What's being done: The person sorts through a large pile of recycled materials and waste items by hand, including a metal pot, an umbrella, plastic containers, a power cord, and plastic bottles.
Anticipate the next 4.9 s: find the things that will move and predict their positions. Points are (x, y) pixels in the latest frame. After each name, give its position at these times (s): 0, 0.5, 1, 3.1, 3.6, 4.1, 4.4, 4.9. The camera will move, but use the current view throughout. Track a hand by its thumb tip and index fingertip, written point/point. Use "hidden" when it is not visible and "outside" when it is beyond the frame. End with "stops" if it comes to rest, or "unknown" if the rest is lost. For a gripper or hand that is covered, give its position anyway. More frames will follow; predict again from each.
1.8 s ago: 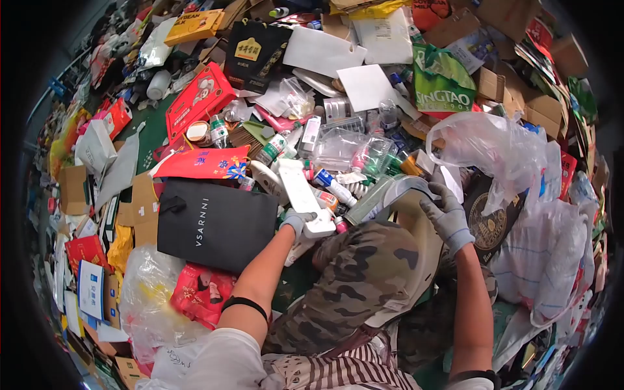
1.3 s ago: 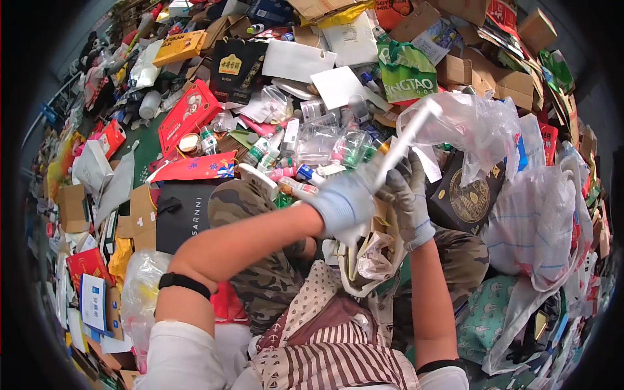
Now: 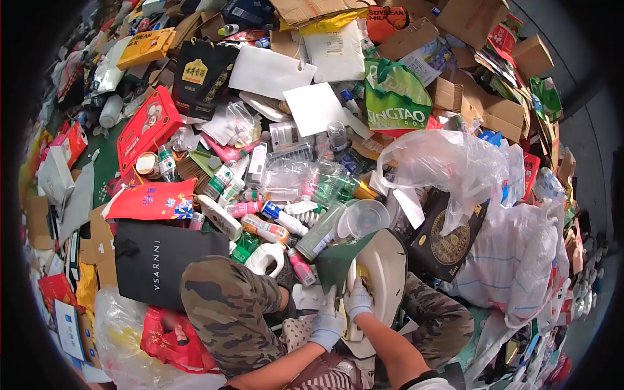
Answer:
dark green paper bag with cream lining: (369, 283) (362, 267) (350, 238) (358, 304) stops
left hand: (338, 311)/(332, 286) (348, 300)/(333, 279) (343, 264)/(327, 251) (350, 223)/(350, 217) (398, 243)/(397, 243) (360, 220)/(377, 206) (336, 191)/(343, 174) (447, 365)/(454, 337)
right hand: (348, 292)/(360, 277) (362, 294)/(357, 286) (377, 155)/(379, 148) (413, 319)/(386, 300) (428, 288)/(415, 263) (442, 301)/(440, 278) (382, 318)/(373, 299) (480, 326)/(453, 323)

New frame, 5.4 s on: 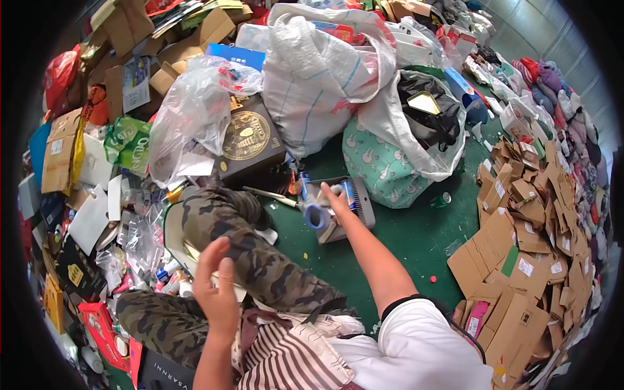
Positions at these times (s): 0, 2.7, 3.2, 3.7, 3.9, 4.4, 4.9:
green drink can: (441, 200) (192, 192) (90, 285) (95, 266) (102, 264) (121, 266) (122, 270)
right hand: (327, 185)/(337, 190) (233, 170)/(228, 130) (119, 276)/(102, 251) (120, 249)/(114, 244) (126, 249)/(126, 244) (147, 247)/(148, 241) (147, 250)/(147, 245)

